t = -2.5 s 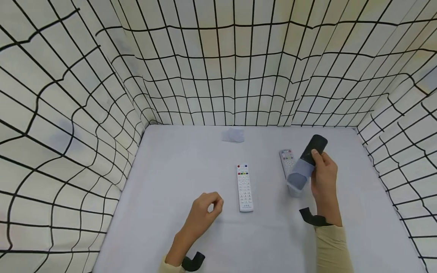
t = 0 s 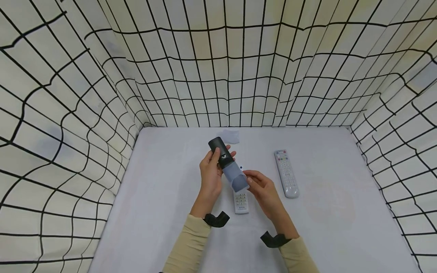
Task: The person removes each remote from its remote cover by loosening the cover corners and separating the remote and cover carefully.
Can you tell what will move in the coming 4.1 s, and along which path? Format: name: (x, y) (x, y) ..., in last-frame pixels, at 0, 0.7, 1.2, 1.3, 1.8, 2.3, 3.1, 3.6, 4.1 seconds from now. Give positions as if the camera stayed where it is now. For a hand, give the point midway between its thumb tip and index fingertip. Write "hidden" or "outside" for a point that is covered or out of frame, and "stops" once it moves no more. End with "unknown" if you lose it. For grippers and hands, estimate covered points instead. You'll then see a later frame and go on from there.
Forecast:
black remote control: (228, 164) (227, 167) (224, 169) (224, 169) (224, 171) (227, 171) (217, 168) (215, 170) (214, 171)
left hand: (213, 146) (214, 149) (210, 150) (210, 151) (209, 151) (211, 154) (196, 155) stops
right hand: (237, 175) (234, 180) (233, 183) (233, 184) (235, 187) (237, 183) (227, 183) (226, 184) (228, 187)

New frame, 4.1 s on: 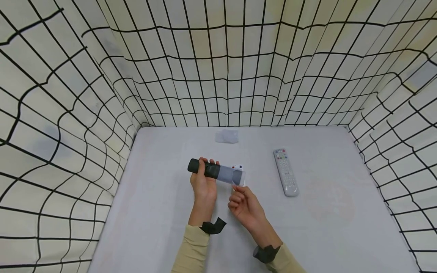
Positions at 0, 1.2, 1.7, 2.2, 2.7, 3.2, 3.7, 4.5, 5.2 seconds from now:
translucent remote cover: (231, 176) (231, 177) (231, 178) (230, 182) (230, 183) (234, 182) stops
right hand: (229, 187) (235, 173) (230, 173) (232, 178) (233, 180) (236, 178) (240, 181) (239, 189) (240, 191)

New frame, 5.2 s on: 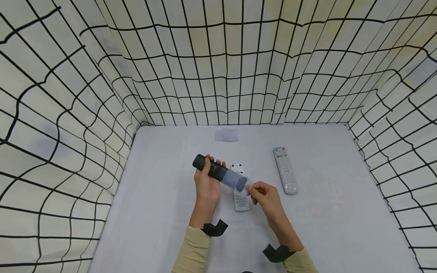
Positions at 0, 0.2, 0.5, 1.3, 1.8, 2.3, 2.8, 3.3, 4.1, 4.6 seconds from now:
right hand: (240, 189) (240, 190) (240, 191) (242, 193) (242, 193) (242, 194) (242, 195) (239, 191) (230, 191) (232, 189)

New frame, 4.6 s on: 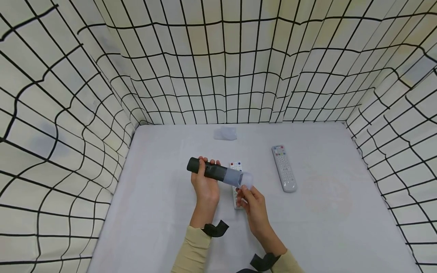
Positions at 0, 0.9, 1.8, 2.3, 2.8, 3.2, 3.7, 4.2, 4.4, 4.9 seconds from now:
black remote control: (214, 171) (210, 173) (211, 173) (210, 174) (210, 174) (209, 174) (209, 174) (205, 175) (206, 175) (210, 170)
translucent remote cover: (238, 178) (234, 182) (235, 183) (236, 184) (237, 184) (238, 185) (238, 185) (234, 190) (233, 195) (232, 195)
right hand: (231, 187) (229, 188) (231, 192) (232, 193) (233, 193) (234, 193) (232, 195) (230, 197) (234, 194) (230, 191)

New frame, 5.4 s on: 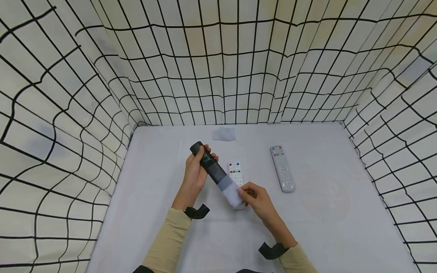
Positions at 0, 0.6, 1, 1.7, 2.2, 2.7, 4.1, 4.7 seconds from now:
black remote control: (210, 165) (211, 165) (212, 165) (211, 165) (212, 165) (211, 165) (190, 173) (194, 187)
translucent remote cover: (231, 193) (232, 192) (234, 193) (233, 193) (234, 193) (234, 194) (246, 185) (252, 148)
left hand: (197, 146) (198, 145) (199, 145) (196, 145) (197, 145) (197, 146) (174, 154) (178, 167)
right hand: (230, 191) (231, 193) (233, 193) (232, 193) (233, 195) (233, 196) (245, 184) (249, 149)

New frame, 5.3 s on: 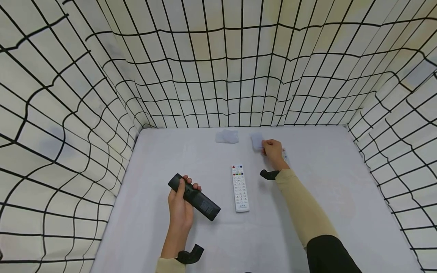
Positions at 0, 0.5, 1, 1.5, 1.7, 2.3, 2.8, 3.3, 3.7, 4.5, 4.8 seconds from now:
black remote control: (195, 197) (195, 198) (192, 196) (195, 191) (198, 185) (220, 192) (223, 195) (214, 189) (207, 185) (203, 190) (203, 191)
left hand: (177, 176) (177, 176) (176, 175) (179, 172) (188, 171) (219, 190) (227, 205) (208, 200) (191, 193) (189, 195) (189, 196)
right hand: (253, 142) (252, 142) (256, 144) (254, 153) (248, 165) (223, 185) (215, 188) (209, 182) (204, 180) (199, 185) (199, 186)

